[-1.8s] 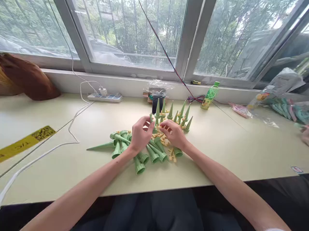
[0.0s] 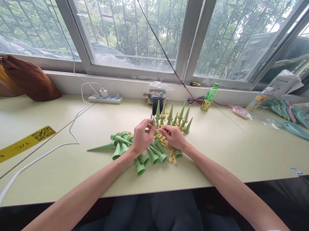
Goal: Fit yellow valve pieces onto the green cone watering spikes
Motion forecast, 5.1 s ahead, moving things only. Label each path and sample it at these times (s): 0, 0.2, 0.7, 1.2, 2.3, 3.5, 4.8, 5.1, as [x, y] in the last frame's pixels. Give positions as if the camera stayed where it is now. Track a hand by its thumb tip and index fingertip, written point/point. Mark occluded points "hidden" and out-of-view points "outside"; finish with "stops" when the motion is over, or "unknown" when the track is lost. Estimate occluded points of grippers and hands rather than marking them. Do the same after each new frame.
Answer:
left hand: [157, 125]/[157, 125] [157, 125]/[157, 125] [157, 125]/[157, 125] [158, 126]/[158, 125] [158, 127]/[158, 126] [158, 127]/[158, 126] [161, 131]/[158, 125] [161, 130]/[158, 128]
right hand: [160, 129]/[160, 134] [158, 132]/[159, 130] [158, 132]/[159, 130] [158, 133]/[159, 131] [159, 132]/[160, 136] [159, 132]/[163, 136] [160, 132]/[165, 135] [160, 134]/[166, 137]

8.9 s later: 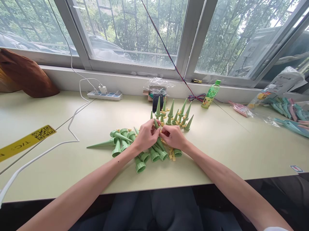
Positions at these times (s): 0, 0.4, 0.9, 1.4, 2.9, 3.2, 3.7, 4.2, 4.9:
green cone watering spike: [157, 126] [157, 126] [157, 126] [156, 126] [155, 122] [154, 121] [144, 115] [140, 106] [145, 110]
yellow valve piece: [160, 129] [160, 129] [160, 129] [160, 129] [159, 124] [158, 123] [149, 115] [144, 105] [148, 111]
left hand: [160, 129]/[161, 127] [160, 129]/[161, 127] [160, 129]/[160, 128] [160, 129]/[161, 128] [157, 127]/[159, 121] [158, 122]/[159, 122] [148, 114]/[149, 115] [142, 105]/[141, 105] [147, 108]/[146, 110]
right hand: [160, 134]/[165, 137] [160, 133]/[165, 137] [160, 133]/[165, 137] [160, 132]/[165, 137] [159, 129]/[165, 134] [159, 128]/[165, 134] [163, 122]/[167, 132] [156, 125]/[164, 134] [152, 127]/[161, 135]

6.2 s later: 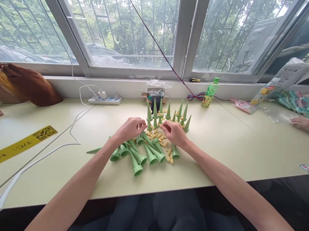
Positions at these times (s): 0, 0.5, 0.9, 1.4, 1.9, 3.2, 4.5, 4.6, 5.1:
green cone watering spike: [147, 139] [147, 139] [147, 139] [149, 138] [143, 130] [153, 130] [150, 120] stops
left hand: [148, 126]/[145, 129] [149, 128]/[148, 132] [150, 127]/[150, 131] [150, 126]/[148, 127] [145, 120]/[143, 122] [154, 124]/[146, 133] [158, 121]/[155, 123] stops
right hand: [162, 126]/[164, 130] [162, 127]/[164, 132] [161, 128]/[163, 133] [160, 129]/[163, 134] [160, 131]/[162, 135] [163, 123]/[164, 128] [169, 122]/[168, 125] [168, 123]/[167, 125] [165, 130]/[161, 129]

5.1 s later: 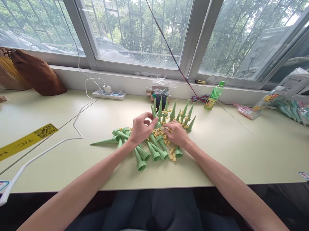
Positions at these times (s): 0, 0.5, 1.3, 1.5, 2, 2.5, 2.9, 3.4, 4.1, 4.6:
right hand: [165, 129]/[161, 128] [167, 128]/[163, 126] [167, 128]/[163, 126] [167, 128]/[164, 128] [165, 129]/[163, 133] [169, 126]/[167, 128] [169, 126]/[167, 128] [163, 130]/[161, 128] [160, 133]/[158, 135] [160, 133]/[160, 137]

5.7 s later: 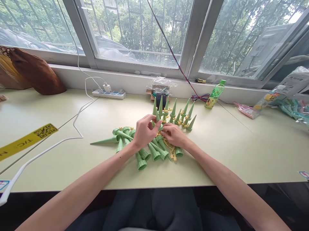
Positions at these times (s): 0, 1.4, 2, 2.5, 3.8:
small yellow valve piece: hidden [163, 130] [162, 131] [162, 127] [164, 121]
right hand: [162, 132]/[161, 136] [162, 132]/[165, 137] [162, 133]/[163, 134] [161, 131]/[163, 131] [168, 121]/[165, 120]

